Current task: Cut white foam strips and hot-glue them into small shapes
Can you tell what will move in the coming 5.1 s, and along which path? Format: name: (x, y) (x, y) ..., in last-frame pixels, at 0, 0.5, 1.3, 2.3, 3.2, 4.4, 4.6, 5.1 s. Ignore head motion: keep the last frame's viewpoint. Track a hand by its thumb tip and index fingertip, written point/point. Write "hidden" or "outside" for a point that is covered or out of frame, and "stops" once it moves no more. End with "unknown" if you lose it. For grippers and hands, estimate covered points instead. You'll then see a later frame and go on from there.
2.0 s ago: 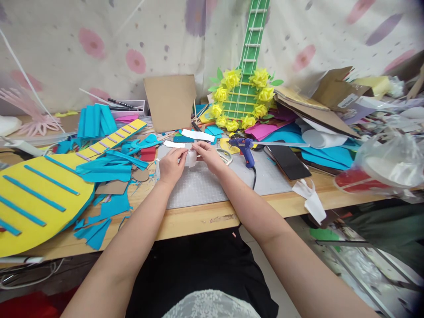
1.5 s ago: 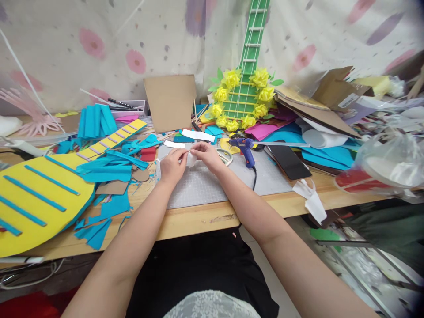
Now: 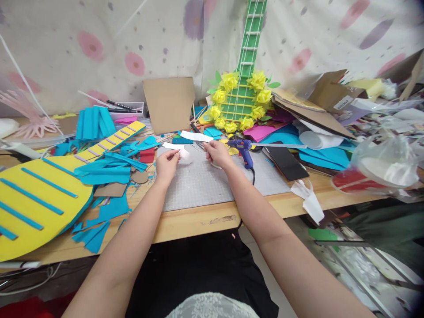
small white foam piece: (185, 156) (185, 156) (188, 157) (179, 149) (181, 149) (185, 145) stops
right hand: (201, 142)/(206, 151) (200, 145)/(204, 147) (186, 151)/(190, 146) (176, 153)/(179, 156) (180, 154)/(182, 155) (185, 148)/(191, 151) (181, 157)/(188, 150) (182, 155)/(189, 148)

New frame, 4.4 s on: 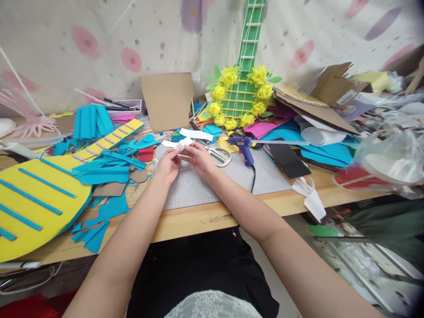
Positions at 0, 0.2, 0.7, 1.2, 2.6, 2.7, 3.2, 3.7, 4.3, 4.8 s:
left hand: (181, 148)/(174, 151) (182, 148)/(174, 152) (182, 145)/(181, 146) (183, 146)/(179, 148) (183, 146)/(179, 149) (183, 145)/(181, 147) (183, 147)/(181, 148) (184, 147)/(180, 148) (185, 147)/(178, 151) (183, 146)/(180, 147)
right hand: (184, 147)/(190, 149) (180, 155)/(187, 148) (181, 153)/(188, 146) (188, 141)/(192, 145) (180, 156)/(187, 145) (180, 155)/(187, 145) (186, 144)/(191, 143) (185, 145)/(192, 143) (183, 147)/(190, 143) (181, 153)/(189, 141)

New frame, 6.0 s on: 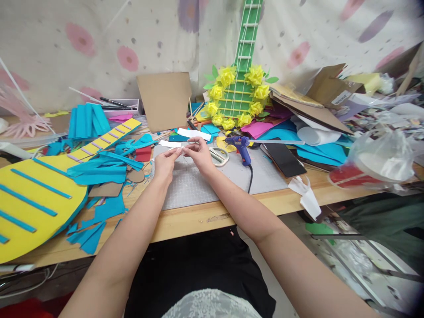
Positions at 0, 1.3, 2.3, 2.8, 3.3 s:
right hand: (182, 148)/(189, 142) (179, 153)/(187, 145) stops

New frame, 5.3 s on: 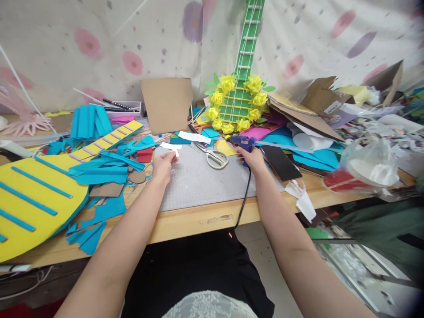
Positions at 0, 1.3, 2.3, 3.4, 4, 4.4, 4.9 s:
blue hot glue gun: (244, 145) (203, 153) (204, 152) (240, 139) (239, 146) stops
right hand: (238, 147)/(239, 149) (196, 161)/(198, 155) (197, 159)/(198, 153) (230, 141)/(230, 146) (232, 155)/(242, 150) (195, 157)/(201, 157) (172, 155)/(173, 157)

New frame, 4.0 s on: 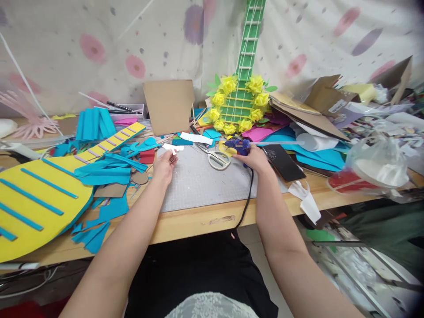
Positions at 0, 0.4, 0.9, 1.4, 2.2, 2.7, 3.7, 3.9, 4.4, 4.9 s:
left hand: (173, 150)/(173, 151) (177, 149)/(178, 150) (178, 150)/(178, 150) (181, 150)/(180, 151) (172, 143)/(174, 151) (180, 151)/(167, 153) (180, 154)/(171, 151) (181, 154)/(170, 152) (177, 147)/(171, 149) (169, 144)/(165, 148)
right hand: (234, 156)/(244, 150) (197, 158)/(203, 157) (174, 156)/(175, 158) (177, 155)/(176, 158) (180, 156)/(187, 152) (177, 161)/(182, 153) stops

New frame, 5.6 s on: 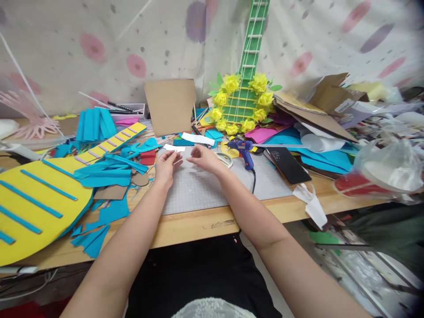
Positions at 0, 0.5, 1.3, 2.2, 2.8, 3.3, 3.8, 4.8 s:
white-handled scissors: (221, 158) (213, 156) (199, 159) (205, 158) (202, 160) (204, 160) (215, 157) (217, 159)
left hand: (179, 152)/(175, 152) (181, 152)/(178, 153) (184, 155)/(182, 153) (186, 152)/(185, 153) (187, 153)/(186, 157) (186, 152)/(187, 158) (186, 154)/(185, 153) (180, 152)/(180, 149)
right hand: (187, 160)/(192, 156) (220, 162)/(222, 158) (196, 168)/(201, 161) (199, 165)/(206, 161) (199, 168)/(207, 163) (200, 167)/(208, 164) (215, 161)/(223, 158) (240, 155)/(248, 152)

